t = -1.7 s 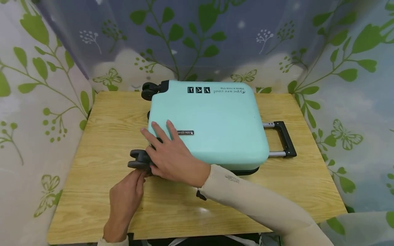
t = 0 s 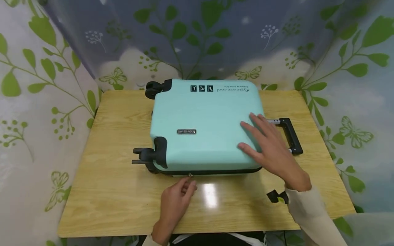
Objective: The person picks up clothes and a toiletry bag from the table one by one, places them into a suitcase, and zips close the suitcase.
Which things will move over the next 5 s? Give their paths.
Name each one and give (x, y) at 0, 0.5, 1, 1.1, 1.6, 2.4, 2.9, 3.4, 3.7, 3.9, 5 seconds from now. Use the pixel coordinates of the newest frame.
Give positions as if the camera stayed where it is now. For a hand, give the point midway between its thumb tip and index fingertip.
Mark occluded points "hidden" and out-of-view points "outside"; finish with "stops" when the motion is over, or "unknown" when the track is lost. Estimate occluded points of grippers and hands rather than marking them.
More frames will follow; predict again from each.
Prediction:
mint green hard-shell suitcase: (209, 126) (209, 126) (210, 126) (209, 126) (209, 126) (207, 127) (208, 127) (208, 127) (208, 127) (205, 127) (184, 128)
left hand: (196, 177) (191, 179) (200, 181) (204, 181) (227, 179) (243, 184) (246, 179) (191, 138) (182, 136) (176, 135) (157, 128)
right hand: (236, 135) (248, 147) (249, 150) (249, 150) (249, 151) (251, 153) (250, 172) (252, 170) (266, 152) (259, 153) (222, 183)

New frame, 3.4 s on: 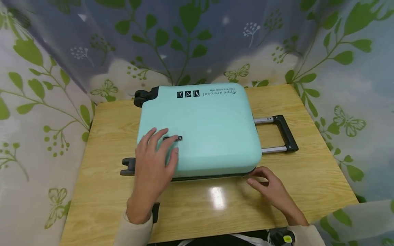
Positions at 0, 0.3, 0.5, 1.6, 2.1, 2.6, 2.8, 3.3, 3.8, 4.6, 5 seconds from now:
mint green hard-shell suitcase: (197, 130) (197, 130) (195, 130) (174, 133) stops
left hand: (180, 143) (172, 142) (165, 141) (146, 136) (178, 140) (185, 137) (185, 137) (185, 138) (206, 146) (223, 163) (216, 157)
right hand: (247, 169) (259, 150) (253, 152) (217, 185) (196, 194) (209, 195) (215, 195) (223, 188) (217, 189) (230, 148) (240, 140)

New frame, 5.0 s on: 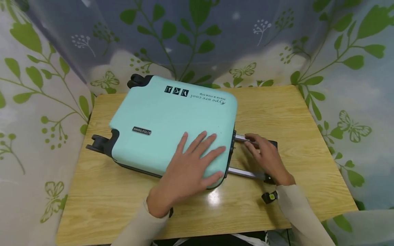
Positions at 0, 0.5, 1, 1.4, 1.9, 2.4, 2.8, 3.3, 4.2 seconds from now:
mint green hard-shell suitcase: (177, 132) (178, 132) (182, 135) (181, 137) (178, 140) (177, 140) (177, 141) (181, 138) (183, 134)
left hand: (220, 158) (201, 157) (192, 158) (177, 151) (162, 152) (148, 155) (146, 154) (146, 147) (146, 140)
right hand: (243, 140) (262, 146) (265, 167) (259, 185) (251, 178) (241, 124) (221, 127) (225, 130) (225, 130)

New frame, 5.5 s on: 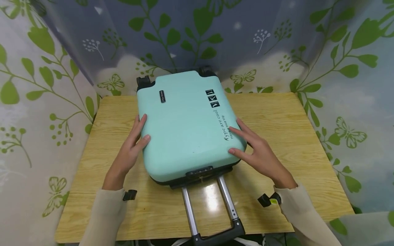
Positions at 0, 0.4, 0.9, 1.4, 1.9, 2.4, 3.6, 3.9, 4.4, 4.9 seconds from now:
mint green hard-shell suitcase: (190, 126) (192, 124) (194, 123) stops
left hand: (151, 125) (154, 119) (161, 119) (179, 127) stops
right hand: (229, 139) (230, 143) (233, 151) (209, 176) (196, 180) (200, 177) (237, 173) (248, 165) (249, 155) (247, 143)

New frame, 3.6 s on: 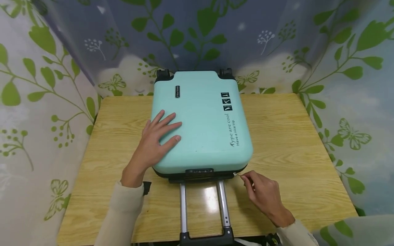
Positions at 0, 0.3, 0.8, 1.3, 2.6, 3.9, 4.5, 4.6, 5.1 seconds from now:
mint green hard-shell suitcase: (200, 124) (200, 124) (200, 124) (201, 123) (200, 123) (215, 135) stops
right hand: (241, 174) (252, 166) (252, 157) (250, 144) (243, 108) (250, 138) (262, 126) (264, 118) (264, 105)

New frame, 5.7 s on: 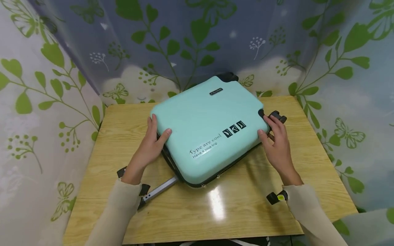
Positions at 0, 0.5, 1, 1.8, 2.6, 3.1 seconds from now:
left hand: (163, 121) (161, 111) (159, 110) (163, 168) (174, 180) (187, 183)
right hand: (258, 124) (254, 141) (252, 147) (224, 140) (224, 141) (225, 144)

